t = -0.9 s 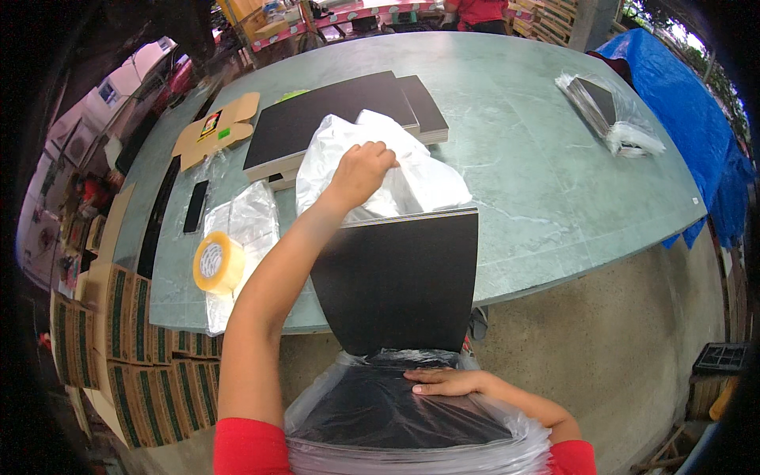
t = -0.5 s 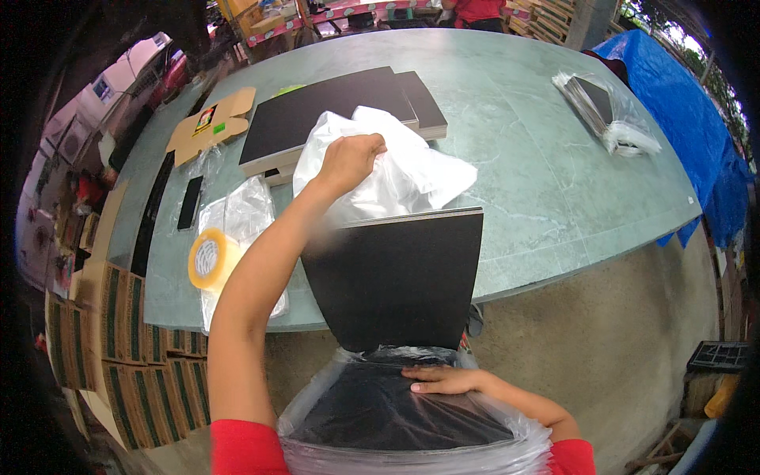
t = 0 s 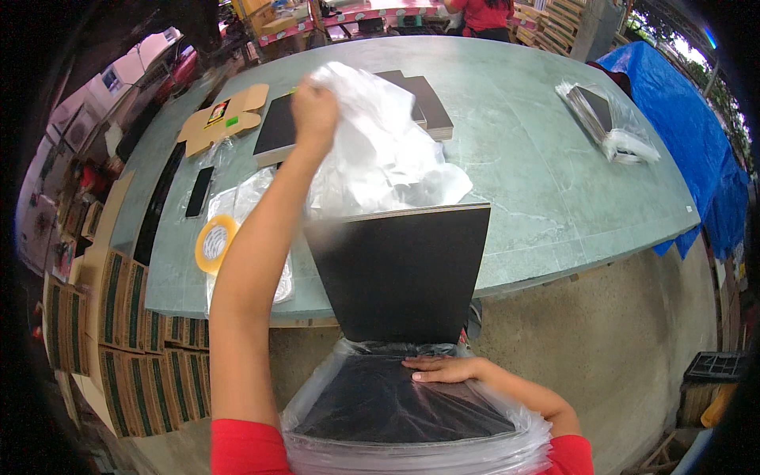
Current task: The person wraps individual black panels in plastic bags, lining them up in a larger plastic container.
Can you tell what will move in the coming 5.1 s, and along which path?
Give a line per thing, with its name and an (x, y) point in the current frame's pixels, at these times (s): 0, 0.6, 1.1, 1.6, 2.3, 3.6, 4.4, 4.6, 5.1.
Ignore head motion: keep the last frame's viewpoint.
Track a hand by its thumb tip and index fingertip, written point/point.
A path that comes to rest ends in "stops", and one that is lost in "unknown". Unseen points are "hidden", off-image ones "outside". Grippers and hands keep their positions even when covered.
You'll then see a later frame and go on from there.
clear plastic bag: (368, 125) (395, 314) (382, 299) (417, 288) (386, 289) (399, 339) (382, 327) (373, 321) (354, 254)
left hand: (321, 90)/(322, 85) (340, 296)/(349, 290) (335, 281)/(344, 279) (406, 318)/(407, 297) (415, 321)/(410, 316) (349, 277)/(366, 292) (360, 369)/(361, 362) (339, 353)/(340, 347) (285, 240)/(289, 205)
right hand: (413, 379)/(406, 364) (464, 256)/(451, 265) (435, 298)/(432, 296) (457, 287)/(445, 288) (423, 297)/(422, 305) (459, 394)/(437, 383) (493, 331)/(497, 330) (496, 325)/(495, 320) (492, 238)/(477, 206)

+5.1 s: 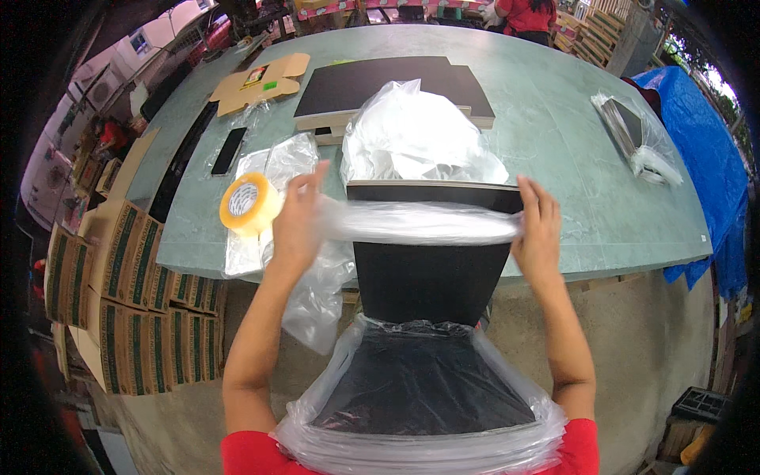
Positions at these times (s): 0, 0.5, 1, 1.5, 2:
clear plastic bag: (386, 226) (417, 330) (420, 339) (415, 381) (421, 357)
black panel with white back: (430, 255) (422, 335) (425, 339) (423, 402) (425, 400)
left hand: (315, 206)/(324, 170) (321, 321)/(334, 307) (345, 299)/(342, 291) (418, 319)/(410, 313) (394, 255)/(381, 214)
right hand: (520, 226)/(511, 192) (536, 325)/(518, 314) (521, 291)/(506, 298) (427, 349)/(431, 340) (457, 343)/(449, 328)

